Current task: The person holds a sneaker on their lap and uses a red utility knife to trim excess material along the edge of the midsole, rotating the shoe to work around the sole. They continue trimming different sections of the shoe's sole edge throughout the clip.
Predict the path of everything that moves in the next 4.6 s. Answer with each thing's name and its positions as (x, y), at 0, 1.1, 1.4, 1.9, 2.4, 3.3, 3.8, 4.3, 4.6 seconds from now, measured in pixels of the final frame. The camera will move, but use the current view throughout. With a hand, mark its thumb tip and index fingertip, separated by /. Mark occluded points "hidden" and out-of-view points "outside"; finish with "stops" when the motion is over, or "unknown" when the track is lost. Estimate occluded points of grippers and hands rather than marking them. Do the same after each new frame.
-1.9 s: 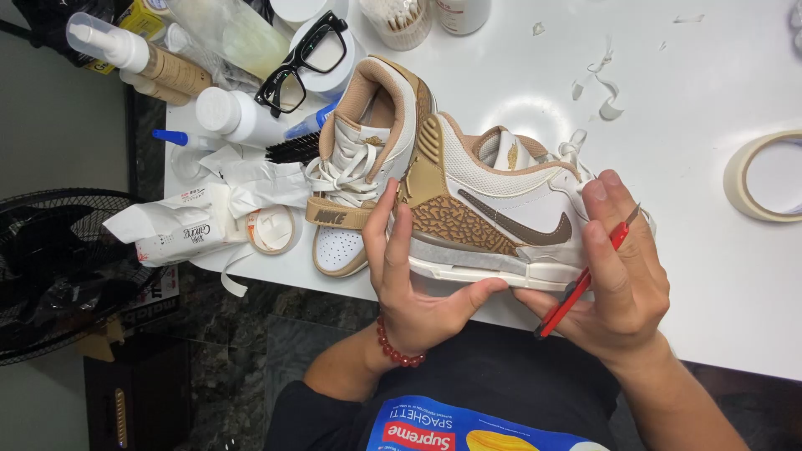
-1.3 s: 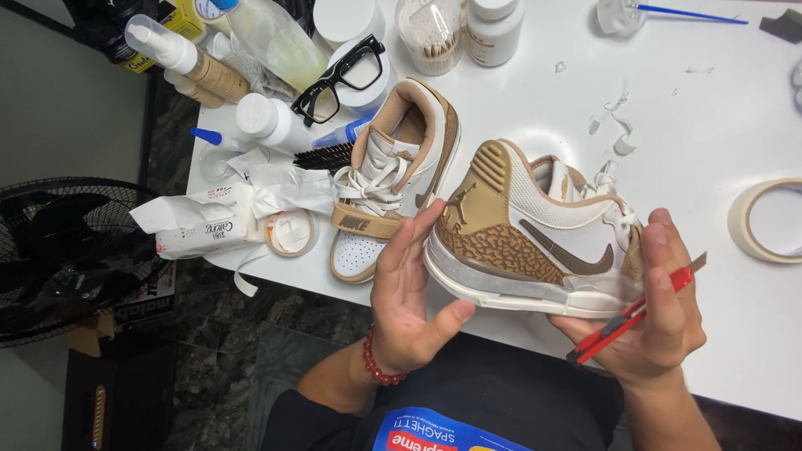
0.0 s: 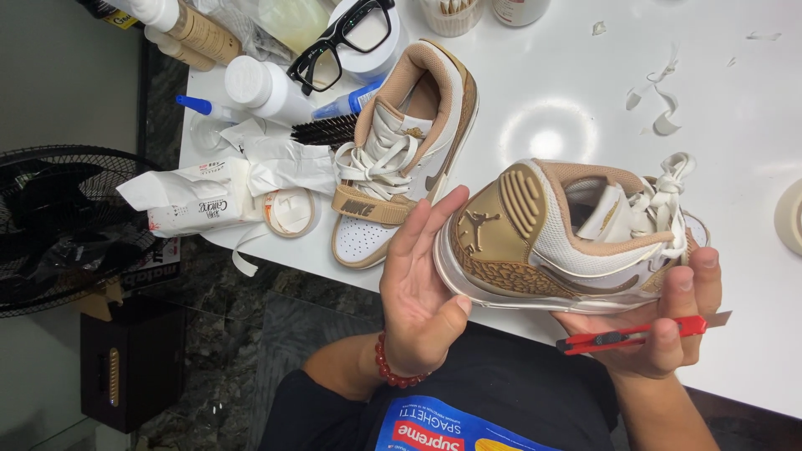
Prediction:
white and tan sneaker with taped sole: (566, 241) (570, 244) (568, 242) (571, 245) (575, 254) (591, 260) (608, 256) (612, 256) (620, 259)
red utility knife: (637, 336) (638, 338) (638, 337) (642, 340) (658, 339) (687, 326) (667, 333) (657, 344) (651, 352)
left hand: (458, 301)/(424, 197) (471, 309)/(447, 222) (476, 307)/(446, 220) (464, 308)/(445, 220) (466, 317)/(452, 229) (471, 322)/(474, 220) (484, 337)/(486, 239) (471, 329)/(486, 238) (477, 336)/(488, 242)
right hand: (549, 296)/(662, 314) (542, 281)/(661, 316) (537, 275)/(662, 319) (544, 273)/(661, 320) (547, 294)/(678, 330) (747, 308)/(732, 234) (761, 301)/(709, 211) (756, 315)/(732, 227) (763, 312)/(732, 225)

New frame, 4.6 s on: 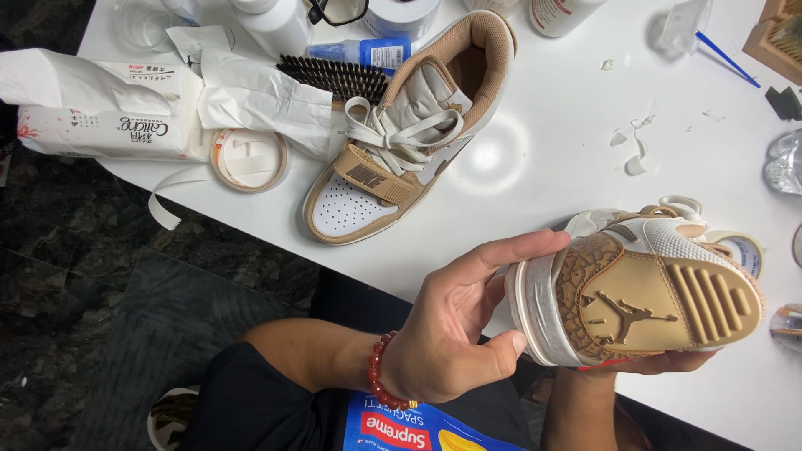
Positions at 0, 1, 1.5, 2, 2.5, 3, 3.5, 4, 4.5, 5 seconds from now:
white and tan sneaker with taped sole: (632, 286) (657, 294) (695, 294) (723, 307) (766, 336) (763, 250) (726, 305) (746, 282) (685, 275) (676, 258)
red utility knife: (601, 366) hidden hidden hidden hidden outside outside outside outside outside
left hand: (516, 344)/(546, 246) (547, 312)/(572, 267) (582, 297)/(600, 283) (697, 444)/(656, 290) outside/(673, 294) (731, 271)/(684, 104) (716, 226)/(715, 180) (756, 237)/(728, 189) (704, 268)/(697, 186) (695, 254)/(679, 187)
right hand: (705, 347)/(692, 270) (679, 355)/(678, 286) (629, 409)/(646, 354) (616, 416)/(655, 373) (647, 390)/(733, 335) outside outside outside outside (774, 266)/outside

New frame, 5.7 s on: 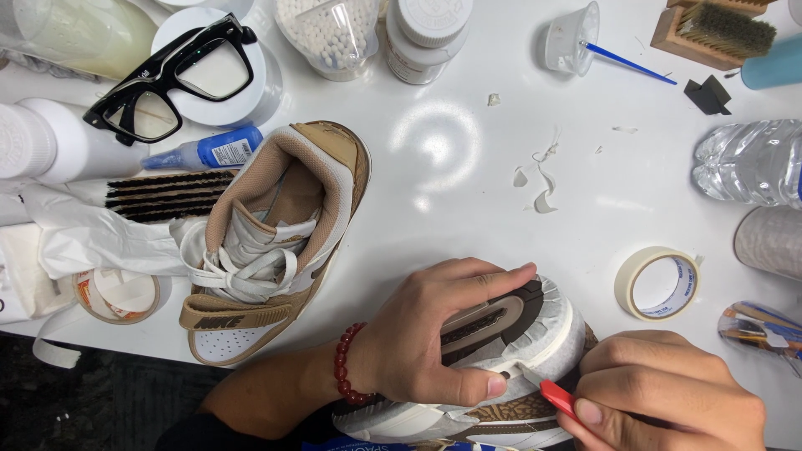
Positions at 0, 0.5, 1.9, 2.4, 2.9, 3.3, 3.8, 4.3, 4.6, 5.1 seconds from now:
white and tan sneaker with taped sole: (491, 368) (489, 367) (492, 367) (494, 368) (496, 371) (493, 373) (503, 329) stops
red utility knife: (561, 401) (549, 396) (552, 395) (555, 398) (563, 401) (590, 427) (550, 404) (530, 383) (524, 381) (514, 375)
left hand: (491, 389)/(518, 273) (489, 392)/(524, 268) (492, 394)/(523, 269) (494, 395)/(523, 271) (492, 397)/(524, 272) (488, 396)/(521, 268) (492, 357)/(482, 221) (490, 358)/(474, 227) (488, 355)/(474, 220) (491, 361)/(473, 228)
right hand: (551, 397)/(609, 410) (547, 405)/(569, 397) (551, 404)/(573, 396) (550, 398)/(578, 396) (553, 405)/(589, 401) (580, 410)/(629, 417) (525, 375)/(563, 374) (498, 364)/(540, 364) (493, 363)/(533, 365) (499, 366)/(529, 376)

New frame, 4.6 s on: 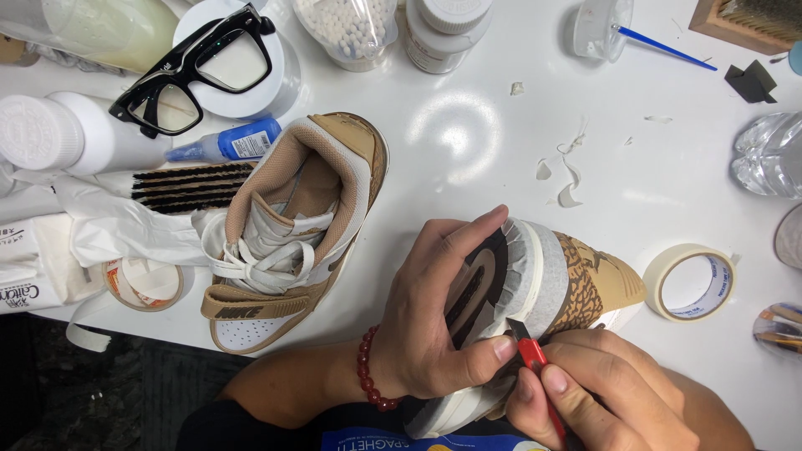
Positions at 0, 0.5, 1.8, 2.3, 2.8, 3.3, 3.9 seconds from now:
white and tan sneaker with taped sole: (519, 316) (524, 319) (514, 374) (516, 374) (519, 373) (520, 378) (509, 415)
red utility knife: (541, 376) (531, 369) outside outside (700, 447) (709, 429) (721, 443)
left hand: (503, 348)/(492, 210) (506, 354)/(490, 218) (512, 389)/(528, 266) (512, 388)/(532, 266) (509, 390)/(532, 268) (517, 393)/(534, 270) (518, 408)/(565, 319)
right hand: (509, 357)/(550, 360) (515, 360)/(547, 371) (600, 421)/(617, 410) (597, 418)/(624, 415) (611, 405)/(622, 401) (616, 393)/(624, 385) (622, 427)/(626, 404)

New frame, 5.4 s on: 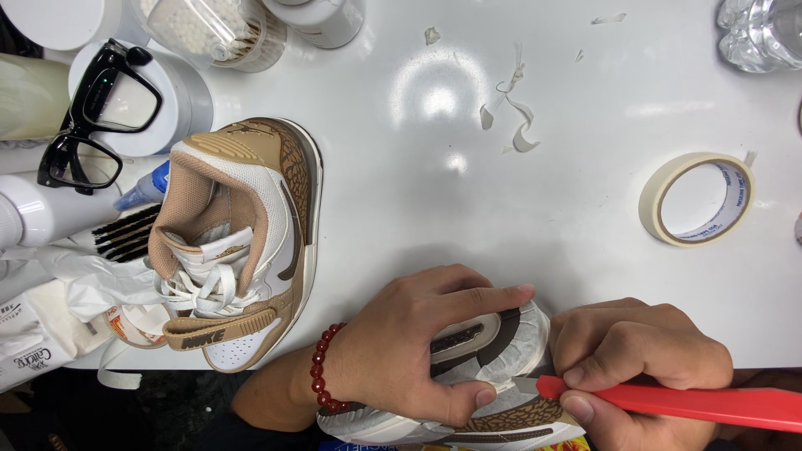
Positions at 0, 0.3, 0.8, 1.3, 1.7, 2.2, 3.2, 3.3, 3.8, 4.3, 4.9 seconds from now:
red utility knife: (670, 401) (669, 407) (672, 408) (668, 404) (668, 405) (668, 403) (668, 386) (668, 385) (674, 383) (676, 379) (679, 368)
left hand: (477, 400)/(522, 296) (480, 402)/(523, 297) (477, 404)/(525, 297) (478, 405)/(525, 297) (480, 402)/(526, 299) (475, 404)/(524, 301) (478, 406)/(527, 303) (477, 405)/(528, 304) (480, 405)/(529, 304) (479, 408)/(527, 309) (477, 409)/(526, 312)
right hand: (563, 393)/(586, 381) (560, 401)/(592, 388) (556, 402)/(593, 395) (555, 394)/(588, 385) (560, 401)/(588, 389) (561, 400)/(589, 388) (566, 398)/(588, 383) (569, 395)/(588, 380) (571, 395)/(590, 380) (575, 391)/(597, 382) (582, 391)/(600, 381)

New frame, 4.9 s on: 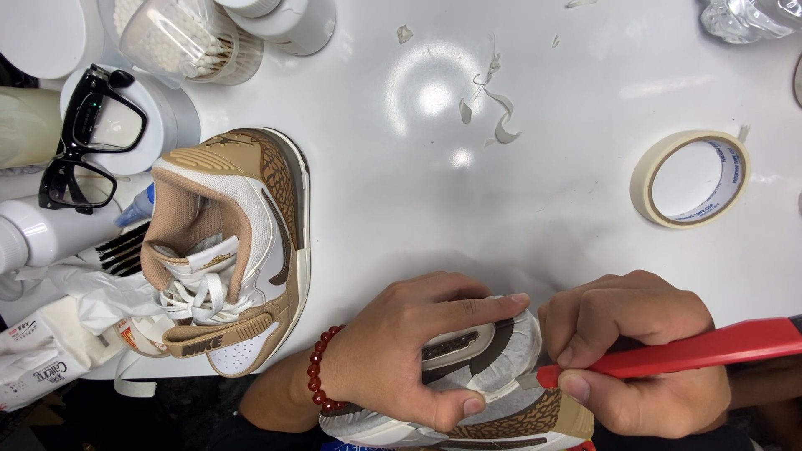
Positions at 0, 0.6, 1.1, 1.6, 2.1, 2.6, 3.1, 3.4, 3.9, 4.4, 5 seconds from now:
white and tan sneaker with taped sole: (476, 391) (479, 392) (484, 394) (490, 397) (498, 399) (495, 409) (459, 392) (449, 384) (443, 377) (449, 365) (445, 389)
red utility knife: (667, 356) (673, 340) (676, 329) (674, 319) (674, 312) (685, 303) (676, 447) outside outside (620, 443) outside
left hand: (465, 406)/(510, 306) (466, 413)/(514, 305) (466, 415)/(513, 309) (470, 423)/(515, 317) (472, 428)/(520, 319) (461, 427)/(510, 319) (455, 403)/(492, 284) (447, 391)/(485, 279) (443, 385)/(487, 271) (439, 371)/(431, 250) (432, 399)/(412, 267)
right hand: (568, 384)/(587, 373) (572, 377)/(595, 363) (572, 376)/(595, 367) (580, 374)/(599, 360) (589, 373)/(602, 358) (607, 350)/(611, 339) (578, 417)/(594, 405) (525, 409)/(558, 412) (514, 395)/(549, 404) (558, 406)/(568, 384) (548, 419)/(546, 391)

